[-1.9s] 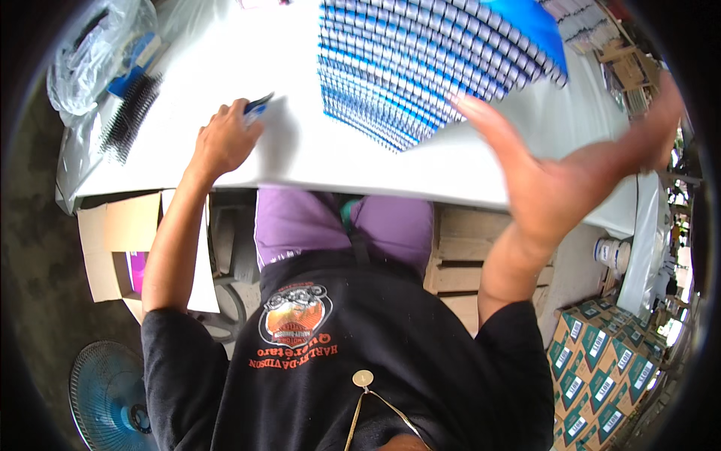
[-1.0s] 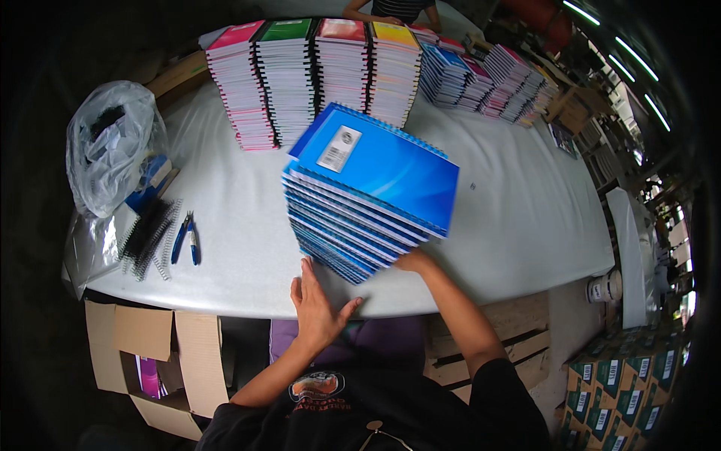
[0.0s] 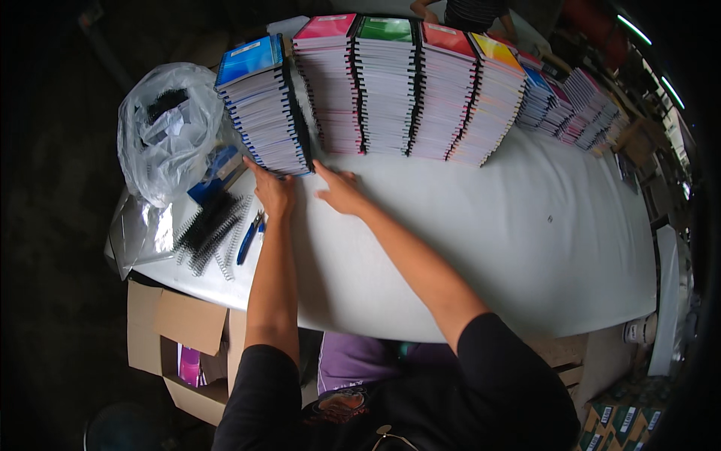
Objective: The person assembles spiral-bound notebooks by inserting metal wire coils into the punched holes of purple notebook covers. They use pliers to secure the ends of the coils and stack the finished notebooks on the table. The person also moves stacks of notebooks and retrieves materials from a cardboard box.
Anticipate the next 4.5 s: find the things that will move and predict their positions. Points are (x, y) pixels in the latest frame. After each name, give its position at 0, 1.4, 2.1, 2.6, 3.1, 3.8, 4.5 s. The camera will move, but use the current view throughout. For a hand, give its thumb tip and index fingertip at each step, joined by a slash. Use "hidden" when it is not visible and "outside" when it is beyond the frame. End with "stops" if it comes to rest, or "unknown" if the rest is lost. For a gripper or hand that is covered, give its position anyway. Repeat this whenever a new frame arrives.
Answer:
stack of blue spiral notebooks: (265, 110) (257, 104) (256, 94) (256, 94) (267, 106) stops
left hand: (288, 177)/(244, 160) (238, 141)/(241, 137) (240, 130)/(241, 123) (249, 134)/(242, 130) (326, 186)/(311, 166) (364, 291)/(382, 281) (219, 193)/(202, 200)
right hand: (314, 193)/(316, 163) (501, 138)/(488, 129) (497, 137)/(482, 130) (494, 140)/(481, 132) (451, 185)/(472, 164) (422, 297)/(410, 285) (363, 317)/(361, 283)

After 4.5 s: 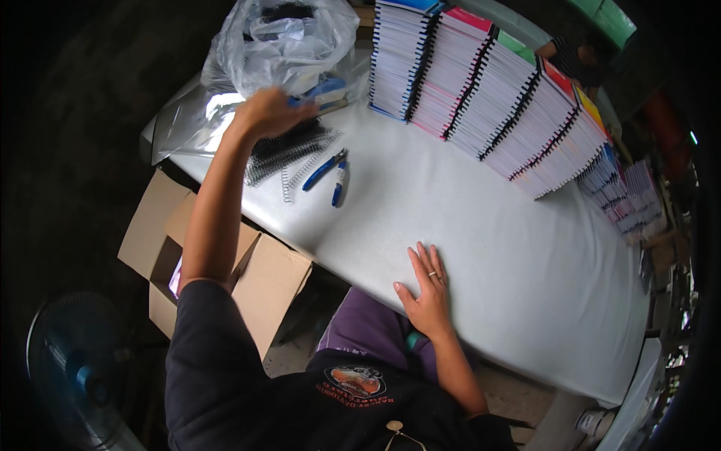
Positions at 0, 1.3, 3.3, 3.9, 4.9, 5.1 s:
clear plastic wrapper: (191, 124) (170, 68) hidden hidden hidden hidden
bundle of purple unbound notebooks: hidden hidden (189, 269) (192, 270) (178, 260) (180, 261)
left hand: (312, 109)/(286, 110) (172, 98)/(170, 89) (186, 266)/(171, 258) (192, 269)/(190, 270) (174, 262)/(188, 269) (175, 265)/(188, 269)
right hand: (400, 284)/(413, 250) (392, 281)/(399, 259) outside/(551, 422) (286, 337)/(279, 314) (416, 330)/(411, 319) (416, 329)/(411, 319)

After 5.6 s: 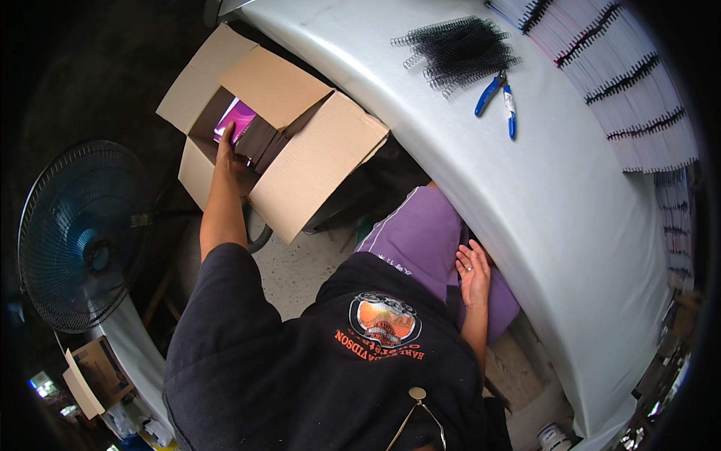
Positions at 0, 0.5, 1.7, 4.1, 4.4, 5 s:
bundle of purple unbound notebooks: (235, 121) (240, 120) (260, 128) (600, 109) stops
bundle of purple unbound notebooks: hidden hidden hidden (258, 138) (272, 136) (223, 124)
left hand: (233, 121)/(248, 126) (235, 121)/(245, 137) (239, 133)/(253, 136) (257, 133)/(257, 140) (272, 135)/(258, 151) (232, 119)/(216, 123)
right hand: (475, 253)/(471, 241) (474, 252)/(472, 240) (261, 94)/(272, 89) (640, 201)/(633, 216) (622, 246)/(621, 250) (613, 261)/(625, 261)

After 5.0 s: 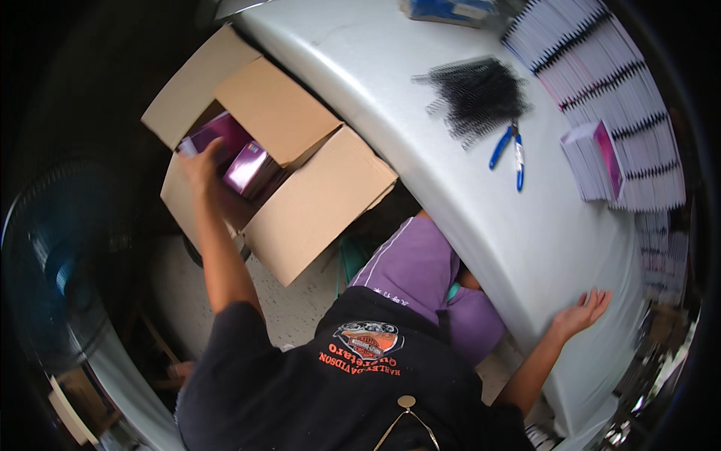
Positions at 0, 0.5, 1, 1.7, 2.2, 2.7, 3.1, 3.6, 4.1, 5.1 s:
bundle of purple unbound notebooks: (214, 141) (504, 207) (612, 191) (620, 162) stops
bundle of purple unbound notebooks: hidden hidden hidden hidden (253, 166) (245, 163) (253, 155) (259, 148) (262, 160) (209, 141)
left hand: (226, 137)/(206, 139) (488, 222)/(479, 194) (453, 197)/(446, 168) (227, 162)/(234, 162) (236, 171)/(246, 181) (234, 163)/(244, 160) (232, 167)/(253, 178) (237, 165)/(249, 170) (238, 163)/(248, 167) (184, 170)/(196, 144)
right hand: (594, 293)/(605, 292) (490, 250)/(479, 228) (615, 203)/(610, 194) (614, 176)/(597, 166) (569, 211)/(563, 200) (566, 231)/(569, 220) (565, 231)/(568, 221) (563, 231)/(567, 220) (564, 232)/(568, 220) (553, 220)/(554, 205)

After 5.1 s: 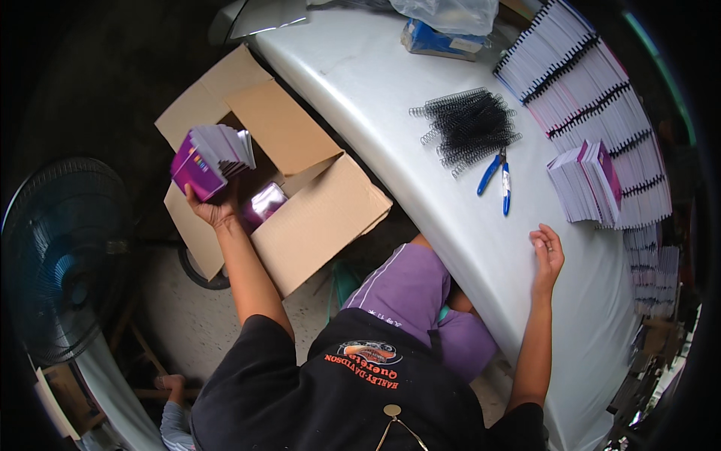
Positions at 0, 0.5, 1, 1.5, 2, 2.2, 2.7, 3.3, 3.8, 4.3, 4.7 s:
open cardboard box: (265, 175) (265, 175) (265, 175) (265, 175) (265, 175) (265, 175) (265, 175) (265, 175) (265, 175) (265, 175) (269, 224)
bundle of purple unbound notebooks: (211, 160) (471, 227) (556, 234) (556, 176) (560, 187) stops
bundle of purple unbound notebooks: (265, 204) (265, 204) (265, 204) (265, 204) (272, 200) (267, 207) (258, 200) (249, 187) (239, 105) (528, 289) (538, 245)
left hand: (185, 186)/(197, 161) (443, 185)/(445, 176) (590, 180)/(571, 143) (233, 141)/(235, 139) (257, 205)/(272, 218) (260, 207)/(279, 218) (246, 194)/(266, 210) (239, 172)/(249, 171) (222, 122)/(240, 108) (334, 209)/(298, 173) (280, 234)/(254, 225)
right hand: (538, 240)/(539, 225) (529, 230)/(476, 205) (570, 234)/(555, 213) (577, 187)/(539, 180) (488, 245)/(517, 225) (487, 240)/(508, 220) (483, 243)/(489, 228) (485, 246)/(490, 228) (472, 252)/(495, 219) (541, 296)/(539, 277) (554, 250)/(548, 240)

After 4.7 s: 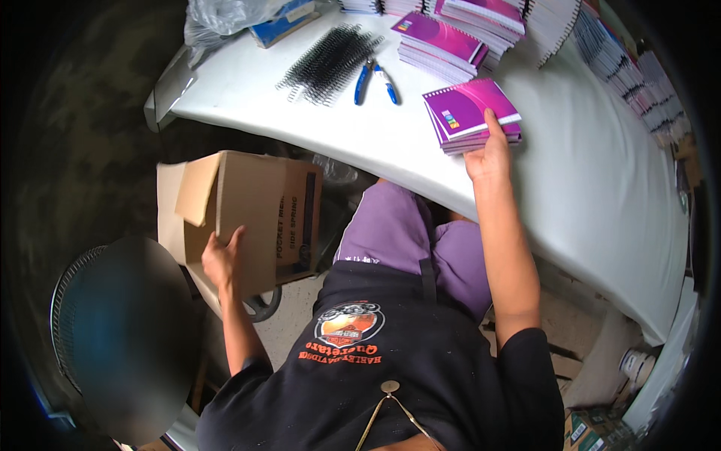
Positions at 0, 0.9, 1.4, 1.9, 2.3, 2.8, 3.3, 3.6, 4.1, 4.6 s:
open cardboard box: (239, 225) (192, 95) hidden (543, 402) (507, 374) (536, 365) stops
single purple punched notebook: hidden hidden hidden hidden hidden (481, 107) (514, 161) (479, 163) (464, 166) (464, 162)
left hand: (243, 227)/(226, 230) (71, 255)/(64, 226) unknown
right hand: (491, 109)/(486, 106) (498, 149)/(466, 127) (604, 410)/(624, 345) (518, 388)/(524, 378) (521, 359)/(517, 353) (548, 237)/(552, 218) (531, 174)/(529, 158) (488, 176)/(488, 161) (467, 172)/(463, 156) (469, 171)/(466, 153)

